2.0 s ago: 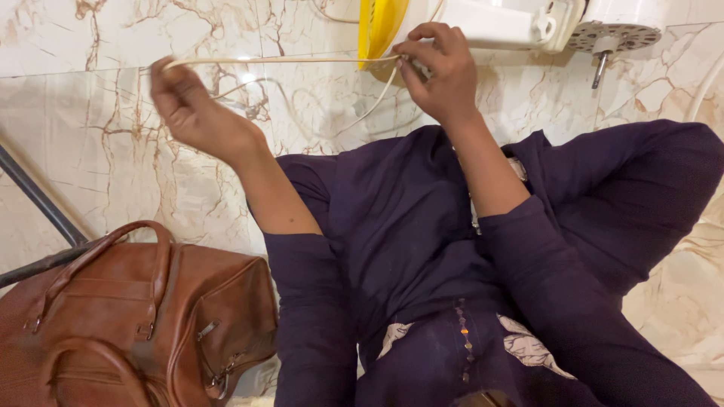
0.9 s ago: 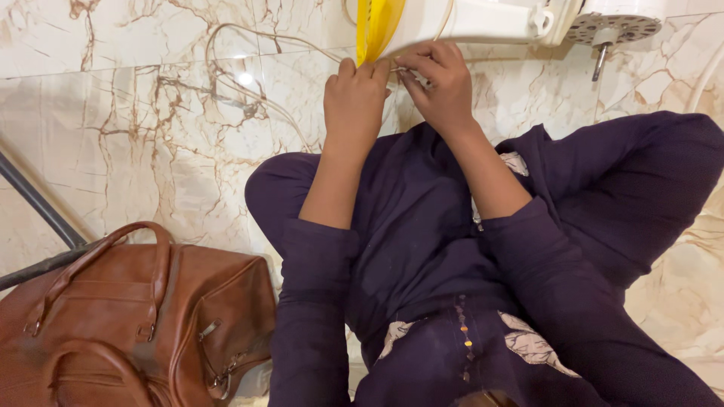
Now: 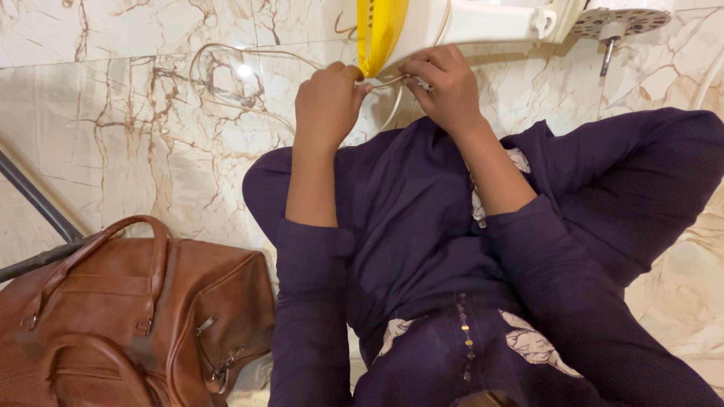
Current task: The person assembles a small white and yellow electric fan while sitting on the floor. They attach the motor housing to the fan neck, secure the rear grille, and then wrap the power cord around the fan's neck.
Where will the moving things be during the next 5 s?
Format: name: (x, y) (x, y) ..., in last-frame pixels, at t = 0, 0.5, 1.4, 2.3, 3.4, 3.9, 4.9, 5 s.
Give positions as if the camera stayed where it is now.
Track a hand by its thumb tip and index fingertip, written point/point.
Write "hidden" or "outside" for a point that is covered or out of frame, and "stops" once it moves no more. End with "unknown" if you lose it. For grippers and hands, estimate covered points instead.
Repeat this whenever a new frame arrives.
white power cord: (255, 51) (258, 39) (297, 102) (395, 71) (589, 162) (670, 171) (487, 123) (481, 117)
small grey-white rag: hidden hidden (471, 18) (504, 60) (507, 148) outside (590, 92) (525, 106)
left hand: (370, 86)/(358, 80) (374, 66)/(364, 67) (400, 112)/(389, 103) (391, 84)/(383, 86) (658, 317)/(684, 291) (520, 135)/(520, 124) (491, 139)/(486, 133) (504, 156)/(507, 142)
right hand: (408, 78)/(404, 68) (401, 75)/(398, 67) outside/(465, 5) (542, 9)/(518, 29) (503, 134)/(489, 124) outside (579, 79)/(571, 65) (514, 94)/(508, 76)

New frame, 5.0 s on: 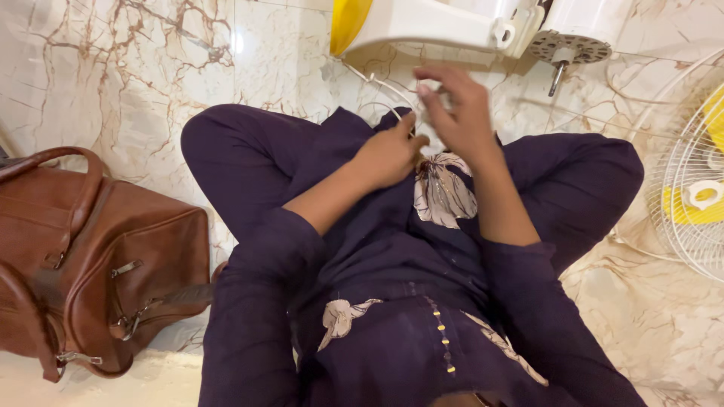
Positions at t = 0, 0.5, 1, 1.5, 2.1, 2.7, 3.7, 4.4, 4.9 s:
white power cord: (402, 113) (379, 89) (377, 90) (373, 101) (365, 104) (363, 99) (363, 107) (356, 90) (363, 102)
small grey-white rag: (430, 102) (393, 95) (389, 94) (389, 102) (388, 113) (387, 109) (378, 88) (367, 95) (377, 113)
left hand: (417, 154)/(423, 142) (406, 139)/(404, 136) (359, 83)/(362, 74) (366, 83)/(365, 77) (358, 89)/(358, 76) (351, 76)/(348, 73) (373, 104)/(364, 91) (352, 82)/(357, 86) (350, 81)/(353, 81)
right hand: (420, 87)/(418, 70) (380, 88)/(379, 79) (378, 95)/(380, 85) (387, 113)/(382, 115) (378, 119)/(373, 115) (372, 115)/(369, 105) (367, 95)/(374, 81) (356, 99)/(363, 96) (366, 122)/(375, 117)

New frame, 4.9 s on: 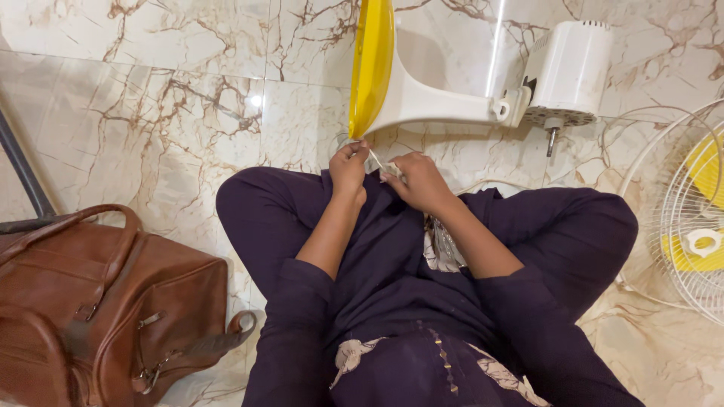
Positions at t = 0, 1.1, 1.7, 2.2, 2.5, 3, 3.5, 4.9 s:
white power cord: (378, 162) (368, 149) (380, 157) (397, 155) (392, 152) (399, 151) (394, 148) (385, 139)
small grey-white rag: (391, 171) (382, 157) (401, 171) (416, 160) (412, 160) (424, 162) (420, 159) (413, 154)
left hand: (366, 144)/(368, 144) (372, 138)/(373, 146) (366, 138)/(368, 146) (386, 143)/(394, 156) (399, 149)/(400, 156) (380, 134)/(382, 146) (413, 154)/(410, 159) (406, 145)/(403, 134)
right hand: (382, 178)/(390, 174) (375, 167)/(376, 140) (390, 174)/(396, 176) (406, 166)/(412, 162) (405, 166)/(411, 161) (413, 169)/(421, 169) (414, 167)/(415, 158) (410, 159)/(407, 151)

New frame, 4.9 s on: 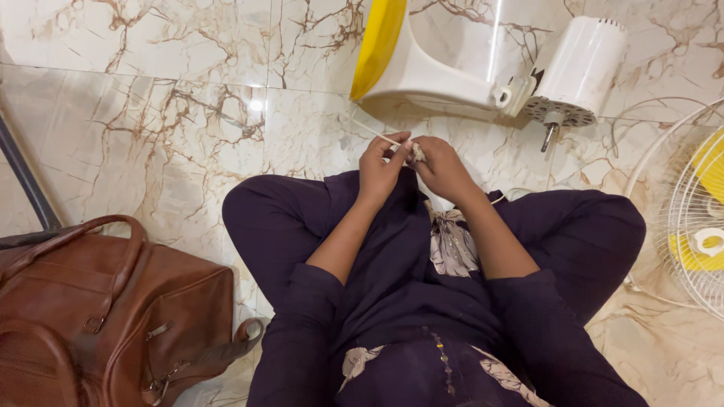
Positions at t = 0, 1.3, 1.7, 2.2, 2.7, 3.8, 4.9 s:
white power cord: (388, 139) (412, 187) (414, 199) (414, 190) (397, 143) (397, 139) (391, 139)
small grey-white rag: (416, 154) (428, 156) (432, 153) (431, 151) (426, 160) (439, 153) (433, 155)
left hand: (409, 145)/(406, 134) (406, 142)/(407, 138) (373, 123)/(378, 122) (423, 154)/(422, 138) (391, 135)/(396, 129) (378, 123)/(387, 120) (361, 122)/(368, 126)
right hand: (414, 159)/(410, 151) (415, 160)/(418, 155) (419, 158)/(420, 154) (422, 155)/(421, 146) (412, 164)/(414, 164) (435, 159)/(434, 149) (429, 161)/(427, 151)

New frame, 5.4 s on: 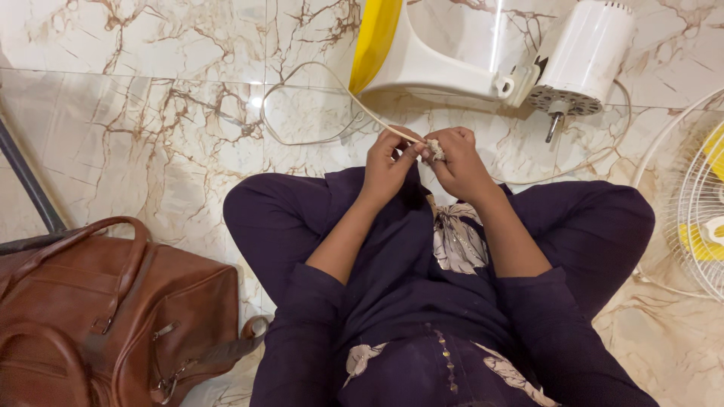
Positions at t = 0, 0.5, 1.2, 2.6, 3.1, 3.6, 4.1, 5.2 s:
white power cord: (390, 129) (378, 119) (352, 107) (364, 81) (327, 88) (306, 89) (325, 69) (356, 93)
small grey-white rag: (434, 150) (433, 152) (433, 151) (431, 151) (428, 152) (420, 156) (431, 151) (426, 154)
left hand: (421, 145)/(421, 143) (370, 118)/(370, 108) (386, 126)/(391, 126) (407, 137)/(410, 138) (359, 111)/(365, 109) (331, 106)/(335, 105) (409, 138)/(411, 136) (397, 128)/(402, 132)
right hand: (423, 154)/(425, 144) (430, 157)/(426, 150) (428, 156)/(427, 149) (421, 156)/(424, 149) (418, 156)/(421, 147) (420, 162)/(414, 159) (422, 155)/(425, 148) (422, 159)/(420, 153)

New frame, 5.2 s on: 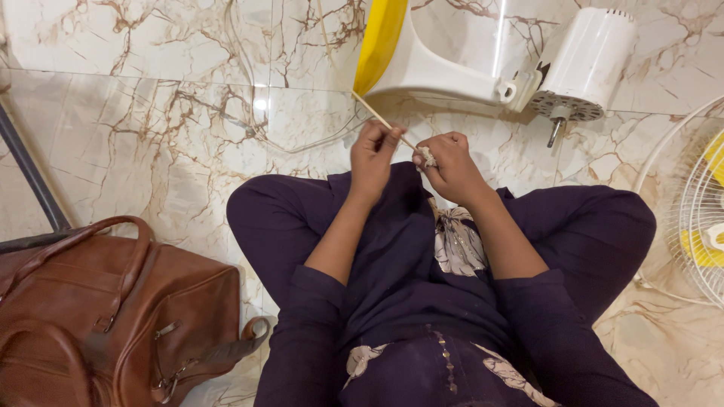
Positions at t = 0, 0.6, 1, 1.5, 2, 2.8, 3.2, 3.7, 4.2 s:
white power cord: (356, 96) (349, 98) (345, 97) (306, 78) (314, 83) (312, 85) (320, 87) stops
small grey-white rag: (425, 157) (428, 159) (426, 158) (425, 159) (432, 156) (433, 151) (442, 136) (424, 156) (421, 155)
left hand: (397, 131)/(401, 135) (423, 149)/(420, 141) (409, 135)/(405, 135) (335, 109)/(344, 110) (412, 138)/(409, 141) (337, 111)/(346, 116) (411, 137)/(408, 139) (415, 143)/(407, 142) (383, 122)/(389, 127)
right hand: (421, 162)/(419, 156) (424, 165)/(422, 154) (420, 162)/(420, 153) (418, 162)/(417, 159) (423, 160)/(424, 151) (425, 155)/(423, 148) (437, 137)/(437, 118) (414, 155)/(410, 139) (412, 157)/(409, 146)

